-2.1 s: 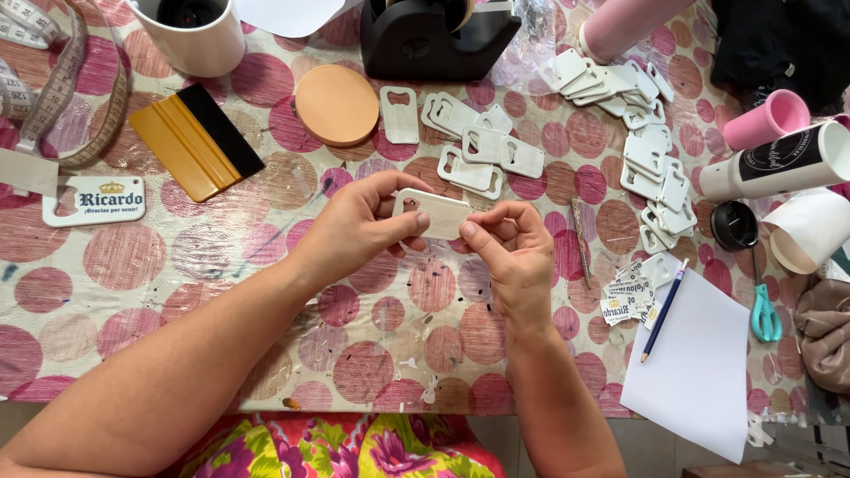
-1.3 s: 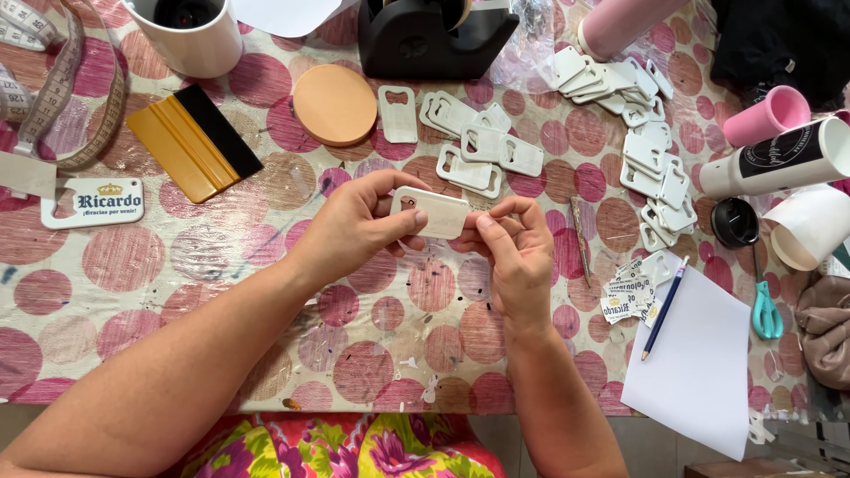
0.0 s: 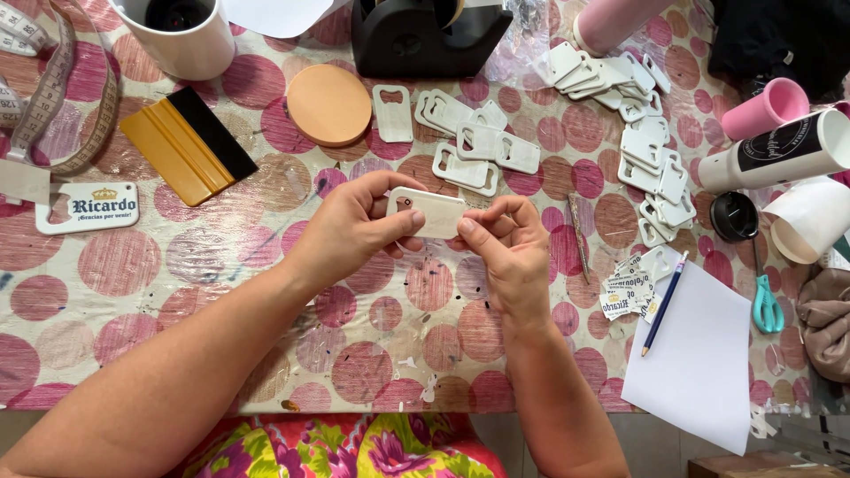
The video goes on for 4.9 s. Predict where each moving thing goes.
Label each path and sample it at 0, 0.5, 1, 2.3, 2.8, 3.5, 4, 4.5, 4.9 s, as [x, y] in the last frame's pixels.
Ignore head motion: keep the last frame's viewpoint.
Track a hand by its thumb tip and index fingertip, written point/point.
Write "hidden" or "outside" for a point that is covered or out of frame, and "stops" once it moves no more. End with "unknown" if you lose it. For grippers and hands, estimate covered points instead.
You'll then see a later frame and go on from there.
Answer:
white bottle opener blank: [425, 214] [426, 214] [429, 219] [429, 224] [428, 223] [429, 223] [441, 196] [451, 148] [459, 108]
left hand: [420, 218]/[424, 189] [419, 217]/[424, 189] [423, 227]/[428, 198] [433, 227]/[434, 216] [433, 225]/[435, 216] [434, 226]/[436, 215] [437, 207]/[440, 189] [425, 37]/[425, 33] [460, 36]/[453, 43]
right hand: [467, 220]/[491, 215] [472, 221]/[493, 219] [457, 222]/[487, 212] [454, 225]/[486, 216] [454, 224]/[484, 215] [455, 224]/[483, 214] [472, 207]/[511, 187] outside/[487, 4] [519, 34]/[523, 34]

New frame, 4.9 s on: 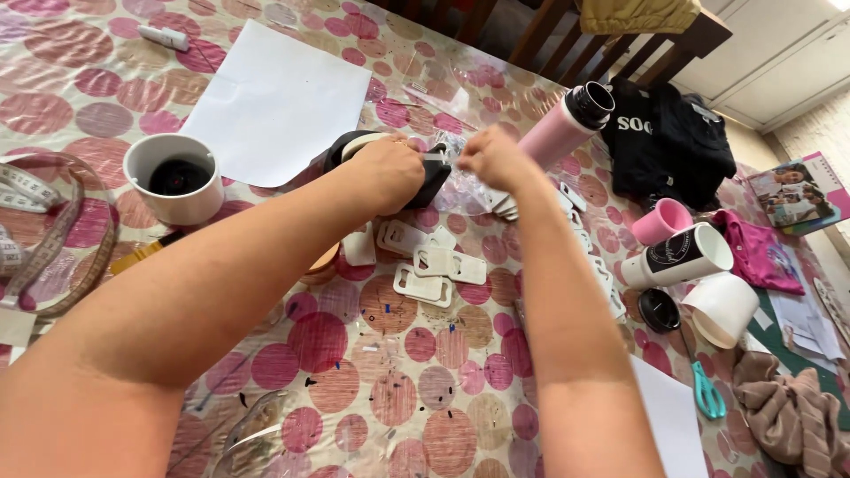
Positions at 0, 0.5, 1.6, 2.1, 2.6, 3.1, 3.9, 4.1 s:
white bottle opener blank: [408, 247] [414, 210] [399, 291] [390, 293] [391, 307] [393, 313] [452, 270] [425, 263]
left hand: [410, 182]/[405, 186] [424, 225]/[417, 205] [409, 308]/[412, 302] [402, 295]/[398, 296] [405, 302]/[393, 306] [409, 313]/[397, 312] [412, 340]/[401, 292] [406, 330]/[405, 300]
right hand: [456, 180]/[460, 179] [470, 200]/[483, 162] [417, 292]/[417, 293] [405, 311]/[414, 303] [420, 327]/[413, 328] [403, 338]/[413, 317] [461, 267]/[460, 266] [445, 253]/[446, 241]

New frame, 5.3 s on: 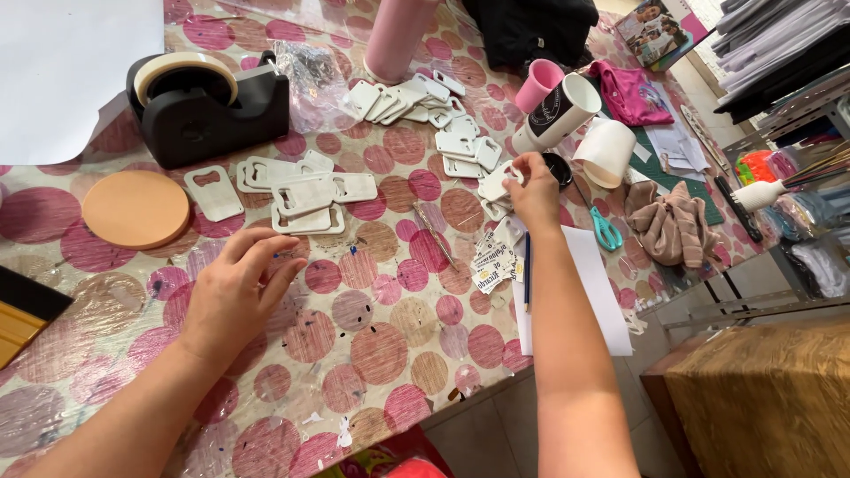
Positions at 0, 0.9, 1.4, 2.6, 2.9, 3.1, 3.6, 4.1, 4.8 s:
white bottle opener blank: [499, 182] [308, 293] [295, 286] [263, 267] stops
small printed paper label: hidden [484, 278] [494, 239] [273, 266] stops
left hand: [296, 262]/[294, 239] [304, 312]/[302, 264] [281, 292]/[287, 279] [256, 281]/[252, 254] [251, 276]/[249, 257] stops
right hand: [502, 184]/[514, 168] [473, 291]/[487, 274] [488, 254]/[491, 249] [291, 267]/[307, 247] [294, 267]/[310, 246] [297, 270]/[315, 250] [299, 269]/[320, 253] [303, 276]/[321, 254] [304, 279]/[320, 255]

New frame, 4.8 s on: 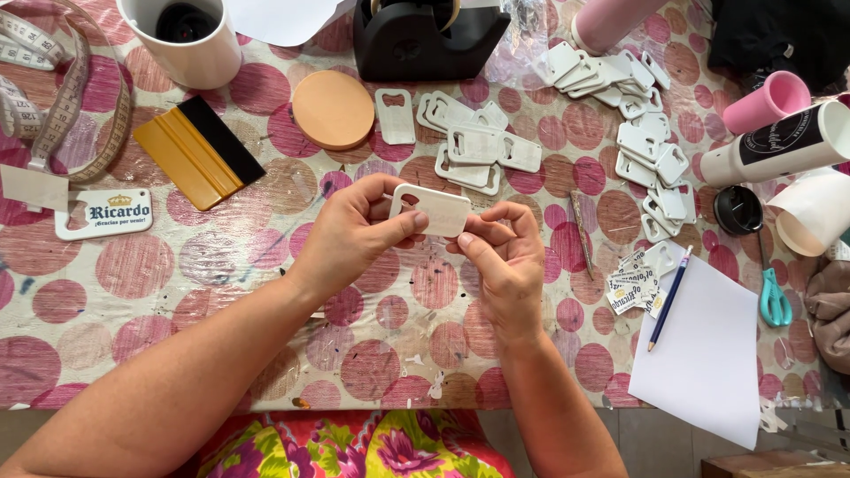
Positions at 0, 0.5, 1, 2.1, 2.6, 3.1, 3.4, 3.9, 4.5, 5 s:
white bottle opener blank: [429, 211] [435, 213] [433, 215] [425, 218] [426, 218] [425, 219] [425, 218] [431, 222] [464, 128] [418, 42]
small printed paper label: [440, 214] [444, 216] [442, 218] [435, 222] [436, 222] [436, 223] [436, 222] [441, 225] [475, 132] [476, 119]
left hand: [425, 216]/[422, 197] [425, 219]/[428, 196] [422, 221]/[428, 199] [424, 218]/[428, 203] [424, 217]/[427, 202] [421, 219]/[426, 204] [421, 218]/[427, 205] [431, 225]/[436, 209] [453, 153]/[461, 143] [413, 33]/[413, 30]
right hand: [466, 236]/[489, 218] [471, 223]/[494, 221] [467, 224]/[493, 225] [463, 228]/[482, 229] [464, 228]/[482, 228] [471, 227]/[484, 222] [473, 226]/[486, 223] [463, 231]/[495, 221] [486, 145]/[516, 126] outside

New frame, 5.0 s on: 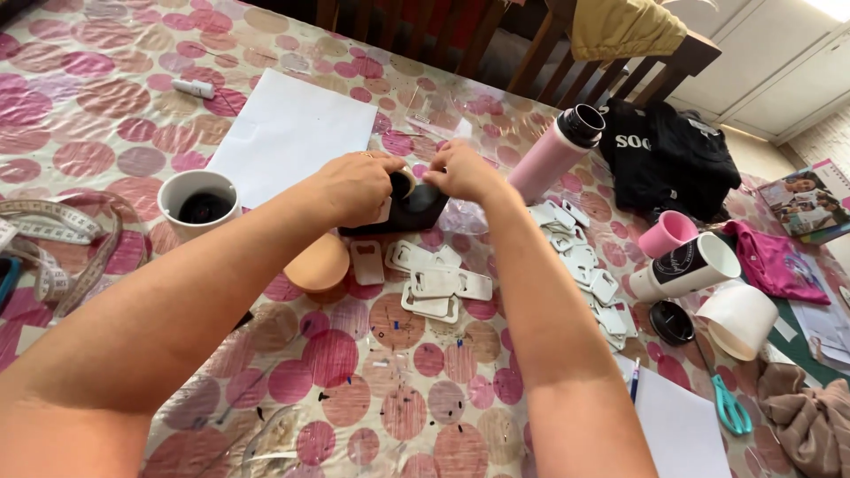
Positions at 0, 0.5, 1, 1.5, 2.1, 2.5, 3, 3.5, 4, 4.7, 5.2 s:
white bottle opener blank: [384, 208] [398, 226] [416, 250] [420, 295] [417, 298] [419, 308] [420, 315] [433, 328] [437, 278] stops
white bottle opener blank: hidden hidden hidden hidden hidden hidden hidden hidden hidden [577, 274] [453, 414]
small printed paper label: [425, 271] [426, 261] [426, 252] [430, 299] [428, 301] hidden hidden hidden hidden hidden hidden
left hand: [380, 204]/[380, 200] [410, 204]/[405, 206] [415, 266]/[418, 254] [430, 309]/[428, 310] [431, 309]/[428, 321] [427, 308]/[414, 313] [431, 319]/[423, 328] [429, 346]/[427, 344] [434, 356]/[434, 331] [436, 350]/[441, 336] [438, 421]/[455, 393]
right hand: [424, 177]/[427, 175] [453, 192]/[461, 190] [479, 250]/[480, 236] [443, 303]/[439, 301] [430, 313]/[456, 306] [439, 337]/[432, 323] [426, 333]/[433, 303] [443, 338]/[447, 340] [450, 271]/[449, 258] [590, 270]/[582, 265] [545, 410]/[525, 396]

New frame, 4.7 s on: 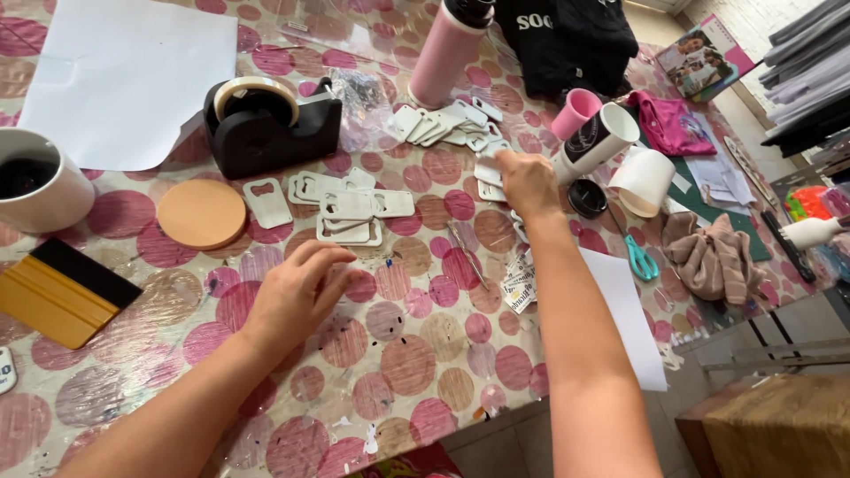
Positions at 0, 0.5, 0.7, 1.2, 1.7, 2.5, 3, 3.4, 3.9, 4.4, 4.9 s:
white bottle opener blank: [491, 170] [384, 329] [364, 319] [351, 296] [330, 283] [329, 287] [317, 281] [317, 281] [317, 282] [326, 284] [324, 286]
small printed paper label: hidden [535, 286] [525, 291] [493, 278] [331, 287] [331, 287] [321, 282] [321, 282] [321, 283] [328, 286] [327, 288]
left hand: [353, 274]/[355, 259] [369, 339]/[383, 310] [348, 324]/[352, 308] [344, 311]/[340, 272] [308, 287]/[316, 255] [320, 299]/[318, 269] [313, 289]/[307, 255] [312, 289]/[307, 253] [313, 290]/[307, 256] [312, 295]/[312, 263] [314, 289]/[316, 268]
right hand: [503, 163]/[495, 160] [469, 302]/[448, 294] [512, 312]/[524, 289] [504, 279]/[500, 270] [356, 284]/[359, 260] [353, 285]/[375, 267] [352, 290]/[372, 270] [354, 288]/[376, 271] [354, 288]/[376, 271] [361, 278]/[383, 270] [359, 281]/[382, 270]

